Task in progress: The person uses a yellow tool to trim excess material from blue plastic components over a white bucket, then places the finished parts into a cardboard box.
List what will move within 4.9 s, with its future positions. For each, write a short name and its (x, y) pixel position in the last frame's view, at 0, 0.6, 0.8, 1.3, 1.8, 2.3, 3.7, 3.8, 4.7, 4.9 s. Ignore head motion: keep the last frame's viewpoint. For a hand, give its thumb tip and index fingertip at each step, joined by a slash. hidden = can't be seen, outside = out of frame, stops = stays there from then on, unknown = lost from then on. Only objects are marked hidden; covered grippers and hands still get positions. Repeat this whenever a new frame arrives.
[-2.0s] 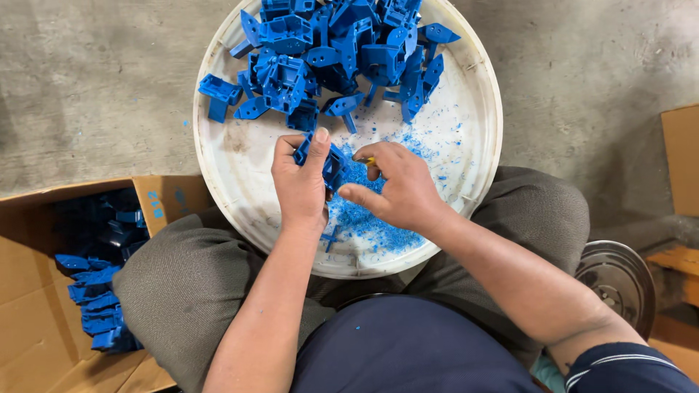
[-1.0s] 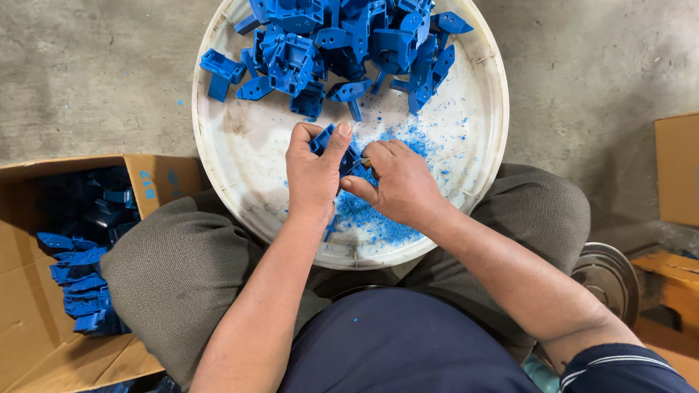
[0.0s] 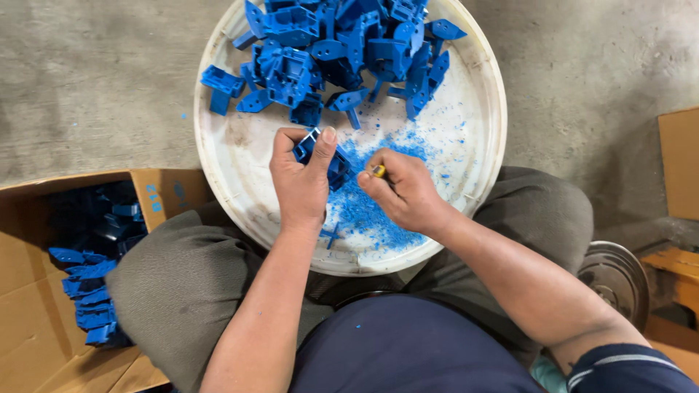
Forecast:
blue plastic component: (330, 163) (339, 166) (340, 166) (341, 165) (337, 166) (340, 169) (348, 154) (345, 154) (327, 162) (335, 168)
yellow utility knife: (378, 171) (368, 173) (368, 174) (372, 180) (369, 167) (375, 167) (433, 134) (435, 130) (376, 173) (379, 166)
left hand: (331, 134)/(316, 146) (337, 145)/(324, 143) (341, 147)/(327, 145) (338, 141)/(326, 147) (333, 134)/(327, 148) (343, 138)/(331, 154) (349, 123)/(340, 133) (350, 122)/(343, 129) (319, 134)/(317, 131) (325, 151)/(325, 145)
right hand: (358, 179)/(371, 174) (343, 204)/(365, 179) (343, 202)/(369, 184) (345, 194)/(374, 192) (344, 198)/(367, 166) (352, 189)/(363, 166) (350, 190)/(370, 160) (352, 189)/(374, 163) (356, 199)/(363, 175) (359, 186)/(360, 170)

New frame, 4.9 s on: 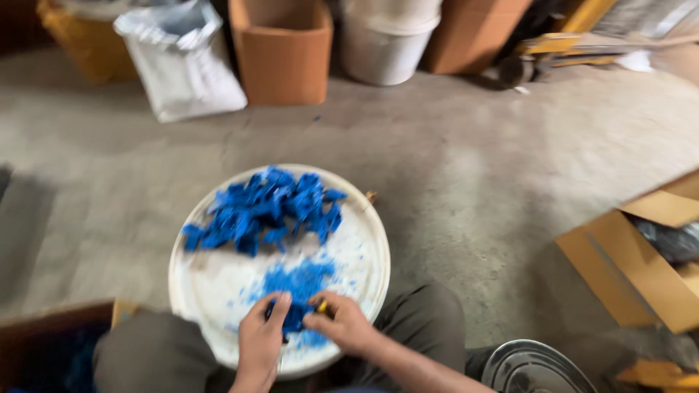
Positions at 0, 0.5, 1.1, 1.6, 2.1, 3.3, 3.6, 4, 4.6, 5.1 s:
blue plastic component: (294, 317) (309, 305) (293, 322) (287, 324) (291, 328) (289, 323) stops
yellow utility knife: (322, 307) (328, 293) (307, 310) (299, 312) (301, 320) (298, 324) (304, 322) (304, 325) (300, 315) (300, 319)
left hand: (285, 302)/(287, 300) (301, 285)/(304, 284) (292, 286)/(293, 288) (287, 291)/(286, 292) (289, 298)/(287, 301) (290, 290)/(285, 289) stops
right hand: (307, 323)/(309, 312) (314, 307)/(318, 296) (286, 354)/(306, 311) (278, 354)/(299, 316) (282, 361)/(303, 325) (274, 346)/(302, 328) (283, 349)/(312, 330) (281, 342)/(309, 329) (277, 346)/(303, 318) (277, 348)/(305, 323)

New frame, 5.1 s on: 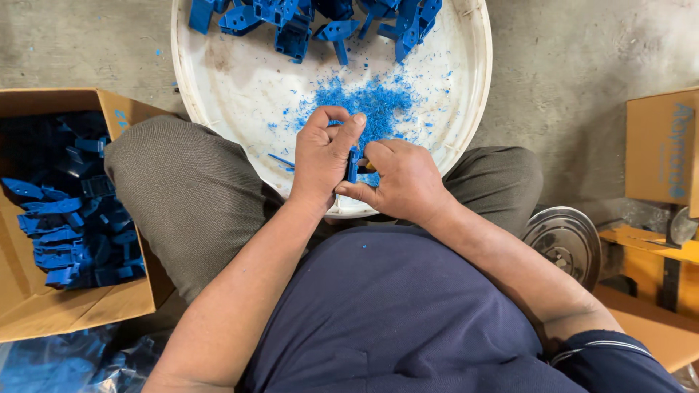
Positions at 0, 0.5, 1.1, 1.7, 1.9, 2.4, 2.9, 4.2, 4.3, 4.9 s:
blue plastic component: (353, 162) (353, 161) (354, 159) (352, 155) (360, 154) (357, 158) (357, 159) (330, 152) (329, 150) (361, 139)
yellow utility knife: (369, 165) (373, 168) (372, 172) (383, 157) (393, 145) (384, 148) (381, 148) (429, 176) (366, 173) (391, 146)
left hand: (361, 119)/(351, 121) (360, 116)/(350, 118) (360, 116)/(348, 117) (347, 115)/(345, 120) (351, 117)/(357, 141) (348, 118)/(349, 142) (349, 118)/(350, 144) (321, 126)/(325, 146) (320, 121)/(326, 134) (359, 140)/(353, 134)
right hand: (339, 195)/(375, 170) (341, 192)/(378, 174) (341, 189)/(375, 174) (359, 167)/(375, 160) (369, 151)/(380, 145) (351, 185)/(381, 146) (347, 197)/(380, 147) (347, 181)/(360, 185) (349, 183)/(359, 180) (361, 161)/(385, 148)

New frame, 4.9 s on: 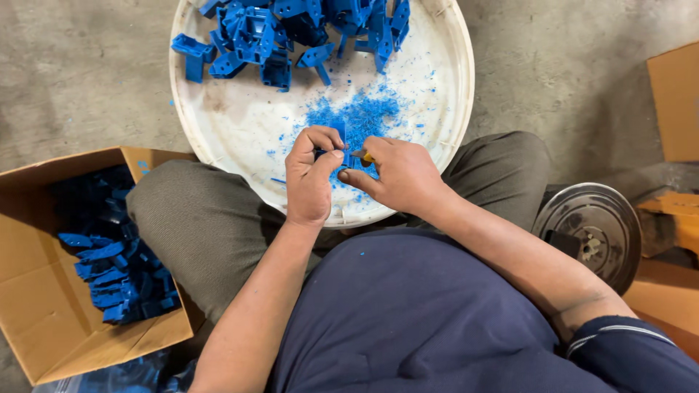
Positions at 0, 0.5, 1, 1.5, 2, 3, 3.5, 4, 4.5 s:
yellow utility knife: (368, 158) (368, 162) (366, 161) (356, 161) (360, 158) (358, 170) (361, 169) (359, 169) (365, 174)
left hand: (335, 158)/(327, 154) (340, 155)/(331, 152) (323, 131)/(328, 153) (325, 135)/(329, 157) (316, 123)/(321, 144) (325, 120)/(333, 147) (323, 119)/(333, 146) (323, 119)/(332, 146) (308, 121)/(321, 143)
right hand: (339, 177)/(364, 160) (342, 173)/(374, 171) (338, 186)/(357, 163) (334, 200)/(356, 165) (338, 192)/(360, 156) (334, 195)/(360, 170) (334, 194)/(360, 170) (333, 195)/(362, 171) (335, 191)/(369, 174)

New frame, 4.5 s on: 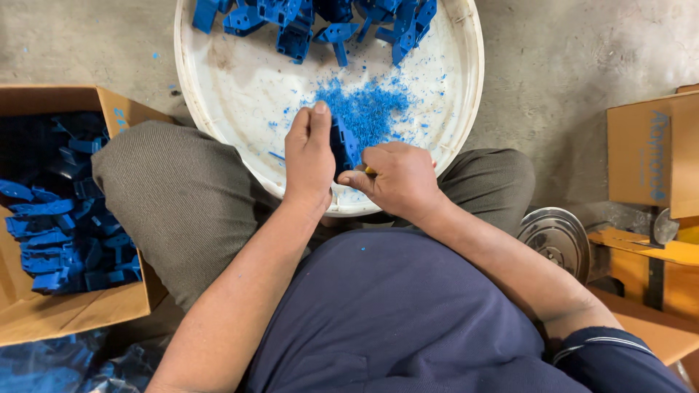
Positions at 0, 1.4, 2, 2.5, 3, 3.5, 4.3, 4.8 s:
yellow utility knife: (369, 170) (373, 153) (371, 151) (369, 154) (370, 177) (372, 156) (369, 170) (382, 161)
left hand: (320, 105)/(328, 131) (333, 110)/(327, 129) (336, 108)/(332, 129) (337, 109)/(332, 131) (343, 113)/(333, 129) (320, 108)/(325, 135) (322, 104)/(331, 133) (303, 102)/(334, 117)
right hand: (337, 183)/(372, 172) (341, 178)/(368, 152) (341, 178)/(368, 152) (341, 178)/(369, 153) (342, 186)/(375, 181) (344, 183)/(369, 159) (343, 180)/(377, 175) (349, 184)/(377, 163)

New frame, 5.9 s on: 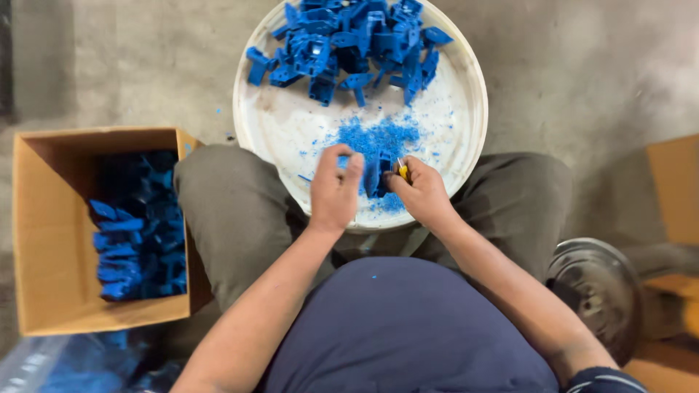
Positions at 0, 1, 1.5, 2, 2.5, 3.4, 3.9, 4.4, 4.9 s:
blue plastic component: (375, 175) (326, 85) (324, 117) (336, 125) (329, 121) (331, 119) (335, 118) (339, 112) (335, 122)
yellow utility knife: (403, 171) (368, 116) (346, 142) (344, 151) (346, 141) (345, 141) (350, 138) (360, 124) (350, 145)
left hand: (361, 160)/(355, 156) (317, 70)/(308, 73) (311, 94)/(307, 103) (323, 101)/(322, 110) (307, 89)/(312, 111) (319, 90)/(315, 106) (327, 94)/(323, 96) (332, 91)/(329, 96) (326, 101)/(321, 104)
right hand: (385, 177)/(394, 179) (376, 128)/(363, 119) (354, 146)/(344, 148) (347, 154)/(347, 163) (352, 153)/(344, 137) (352, 152)/(349, 143) (357, 150)/(352, 145) (366, 135)/(359, 129) (356, 151)/(353, 154)

